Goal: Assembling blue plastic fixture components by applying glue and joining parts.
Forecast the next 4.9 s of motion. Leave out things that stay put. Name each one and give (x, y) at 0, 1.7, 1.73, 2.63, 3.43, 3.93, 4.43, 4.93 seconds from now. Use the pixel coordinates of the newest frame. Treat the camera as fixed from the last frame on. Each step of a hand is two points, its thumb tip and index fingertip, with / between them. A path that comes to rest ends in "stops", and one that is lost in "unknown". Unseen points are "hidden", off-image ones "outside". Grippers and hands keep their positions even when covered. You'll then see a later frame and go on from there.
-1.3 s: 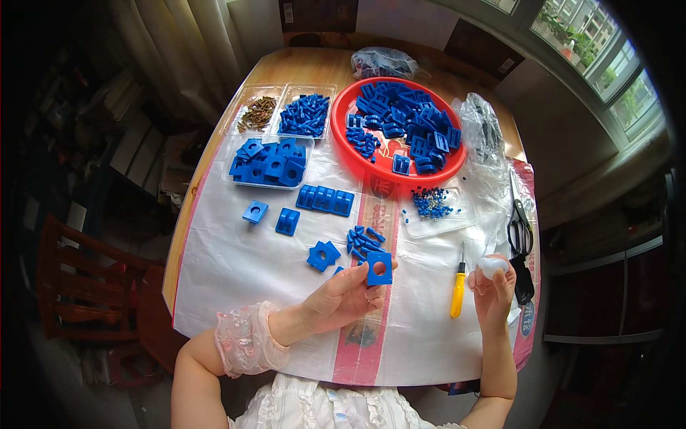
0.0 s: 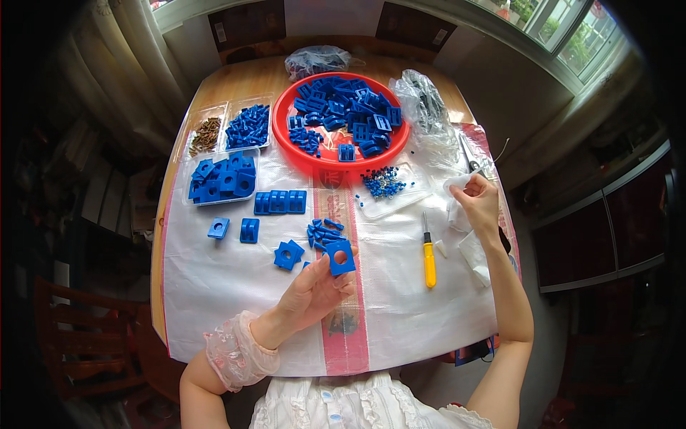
blue square plate with round hole: (341, 257) (339, 259) (338, 258) (350, 246) (368, 227) (367, 226) (367, 221) (367, 230)
left hand: (324, 251)/(354, 250) (316, 252)/(350, 252) (316, 251)/(350, 251) (315, 244)/(352, 248) (371, 240)/(342, 218) (373, 235)/(351, 218) (369, 243)/(365, 226) (353, 228)/(355, 226)
right hand: (453, 187)/(460, 188) (344, 288)/(331, 231) (342, 288)/(329, 232) (346, 277)/(338, 226) (354, 253)/(368, 209) (353, 248)/(370, 211) (355, 248)/(371, 211) (361, 249)/(375, 210)

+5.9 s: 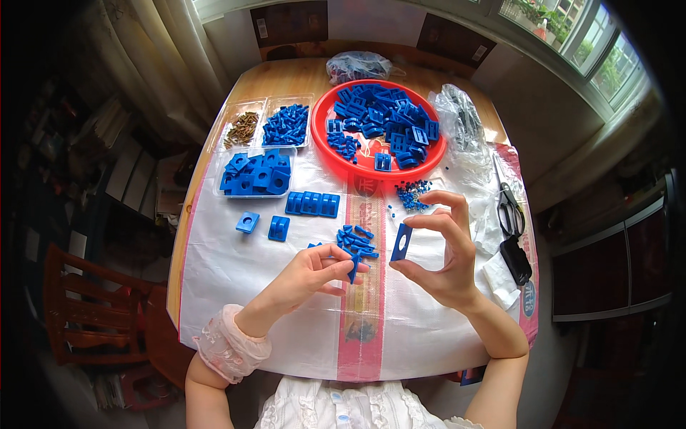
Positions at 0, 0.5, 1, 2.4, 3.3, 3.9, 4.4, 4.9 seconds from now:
blue square plate with round hole: (401, 242) (405, 238) (384, 257) (367, 277) stops
left hand: (352, 263)/(357, 262) (357, 278)/(371, 256) (351, 262)/(369, 252) (355, 271)/(377, 271) (356, 272)/(378, 272) unknown
right hand: (397, 264)/(407, 226) (398, 260)/(410, 222) (385, 277)/(390, 241) (381, 292)/(373, 265) stops

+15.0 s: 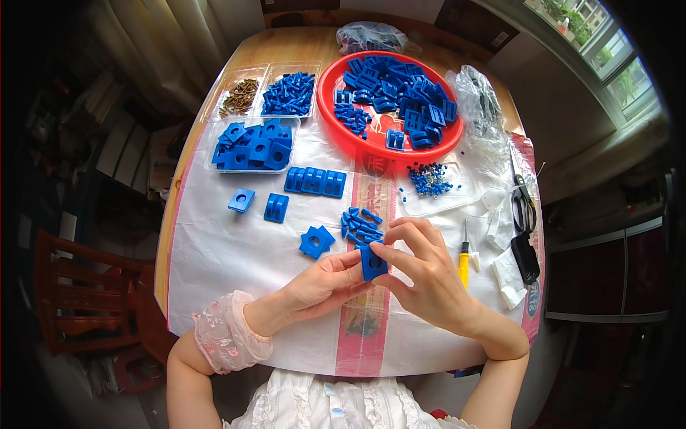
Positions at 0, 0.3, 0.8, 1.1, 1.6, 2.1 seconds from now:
left hand: (364, 263)/(382, 254) (360, 258)/(380, 251) (359, 256)/(378, 250) (356, 253)/(376, 245) stops
right hand: (384, 281)/(378, 251) (384, 276)/(378, 243) (384, 275)/(374, 234) (404, 268)/(401, 218) (378, 275)/(373, 243) (377, 274)/(373, 242)

